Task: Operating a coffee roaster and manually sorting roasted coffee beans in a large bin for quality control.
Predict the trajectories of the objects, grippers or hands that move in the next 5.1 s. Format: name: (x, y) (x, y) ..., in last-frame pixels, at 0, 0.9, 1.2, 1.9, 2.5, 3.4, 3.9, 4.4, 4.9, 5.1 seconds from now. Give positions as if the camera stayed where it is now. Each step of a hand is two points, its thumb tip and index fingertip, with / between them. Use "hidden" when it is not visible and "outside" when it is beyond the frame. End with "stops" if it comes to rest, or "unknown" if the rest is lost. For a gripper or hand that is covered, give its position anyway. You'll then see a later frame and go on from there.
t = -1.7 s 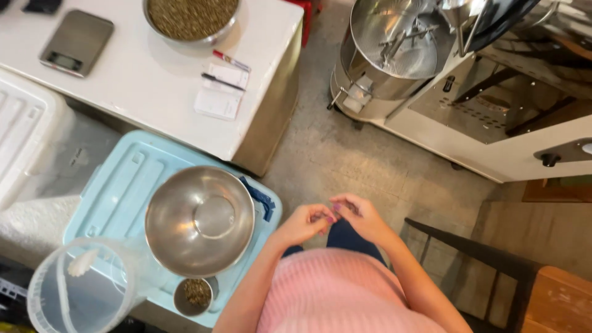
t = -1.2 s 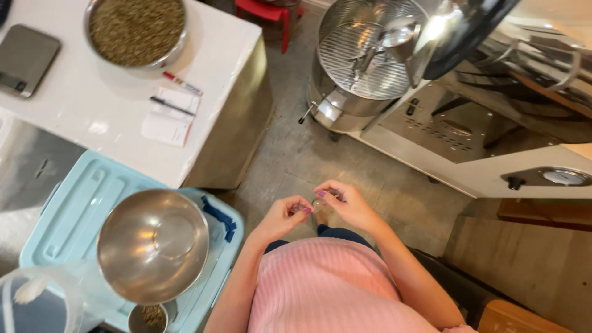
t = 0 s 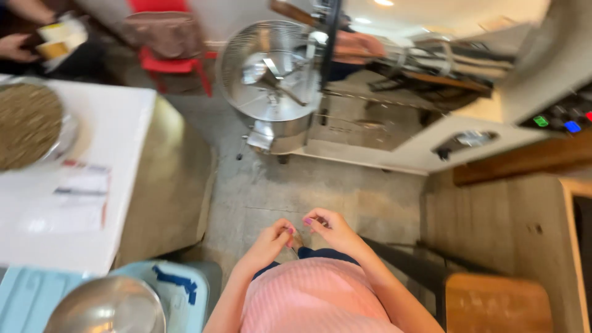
left hand: (288, 232)/(294, 232) (264, 268)/(261, 270) (268, 281)/(264, 280) (262, 313)/(256, 312) outside outside outside outside outside outside
right hand: (308, 221)/(303, 221) (253, 243)/(251, 246) (249, 259)/(247, 262) (240, 302)/(240, 306) outside outside outside outside outside outside

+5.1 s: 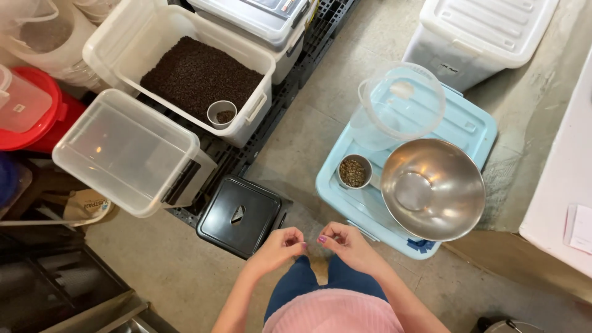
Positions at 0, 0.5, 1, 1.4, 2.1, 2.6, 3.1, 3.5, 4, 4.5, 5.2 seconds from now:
left hand: (305, 247)/(302, 247) (315, 212)/(311, 214) (316, 182)/(316, 182) (310, 182)/(310, 183) (292, 156)/(291, 156) (231, 79)/(229, 80) (230, 81)/(228, 82) (235, 102)/(234, 106) (205, 114)/(205, 115) (183, 95)/(186, 96) (156, 79)/(157, 83)
right hand: (319, 238)/(327, 247) (316, 193)/(317, 200) (325, 168)/(329, 173) (321, 166)/(319, 172) (303, 140)/(305, 139) (242, 66)/(246, 66) (228, 64)/(231, 67) (228, 96)/(229, 97) (212, 114)/(213, 116) (217, 115)/(207, 112) (208, 113)/(207, 111)

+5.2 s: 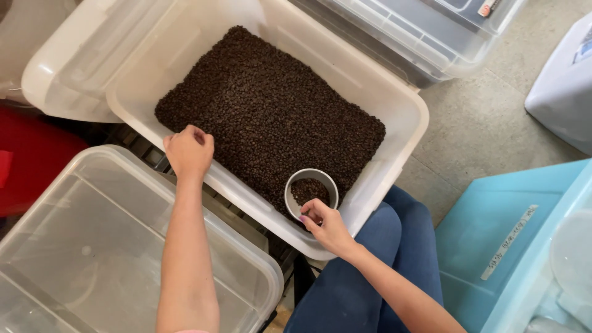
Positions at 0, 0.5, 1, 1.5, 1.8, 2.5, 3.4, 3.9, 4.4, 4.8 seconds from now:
round metal scoop cup with dark roasted beans: (311, 194) (311, 194) (302, 166) (273, 127) (293, 151) (298, 168) (294, 189) stops
left hand: (203, 136)/(204, 142) (207, 140)/(205, 146) (207, 141)/(206, 147) (205, 141)/(204, 147) (205, 141)/(204, 147) (285, 183)/(264, 159) (273, 185)/(270, 169) stops
right hand: (304, 218)/(303, 214) (326, 184)/(333, 171) (323, 152)/(323, 147) (298, 119)/(297, 113) (311, 138)/(311, 134) (327, 166)/(330, 172) (318, 184)/(315, 188) (313, 194)/(304, 173) (324, 185)/(320, 179) (311, 194)/(305, 181)

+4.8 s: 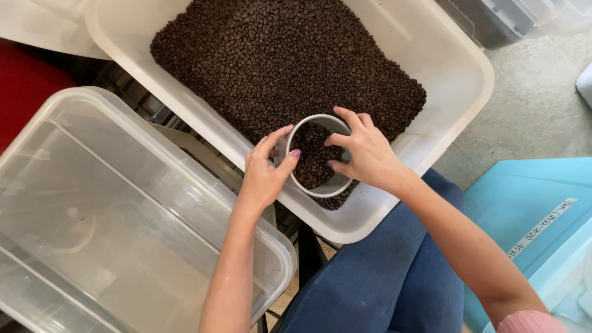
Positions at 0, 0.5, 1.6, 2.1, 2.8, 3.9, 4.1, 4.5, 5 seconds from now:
right hand: (336, 161)/(331, 144) (350, 159)/(343, 136) (342, 146)/(342, 144) (339, 160)/(321, 144) (333, 161)/(327, 160) (332, 157)/(326, 151) (329, 160)/(320, 152) (331, 157)/(323, 153) (355, 136)/(351, 128)

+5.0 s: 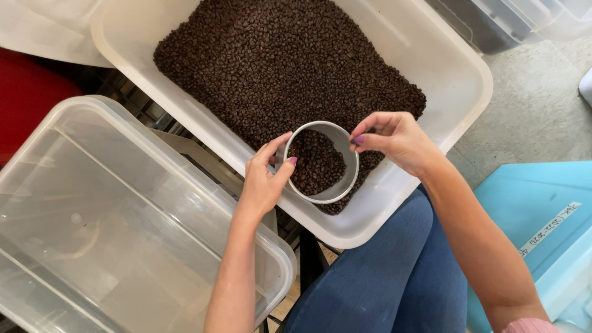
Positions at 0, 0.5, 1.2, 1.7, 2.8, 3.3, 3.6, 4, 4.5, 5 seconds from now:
right hand: (353, 143)/(349, 134) (337, 153)/(328, 150) (325, 159)/(316, 153) (343, 142)/(320, 144) (335, 187)/(328, 173) (356, 164)/(351, 165) (336, 180)/(333, 168) (331, 183)/(324, 171) (355, 164)/(351, 164) (335, 156)/(331, 156)

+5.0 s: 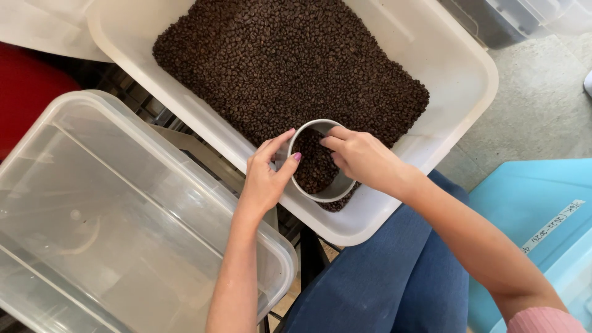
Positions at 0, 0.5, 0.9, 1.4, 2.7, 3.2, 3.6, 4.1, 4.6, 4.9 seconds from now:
right hand: (336, 152)/(333, 153) (336, 154)/(317, 148) (333, 156)/(322, 150) (353, 149)/(348, 150) (339, 176)/(335, 153) (333, 159)/(335, 155) (355, 152)/(353, 148) (330, 152)/(319, 148) (369, 145)/(358, 143) (348, 155)/(338, 155)

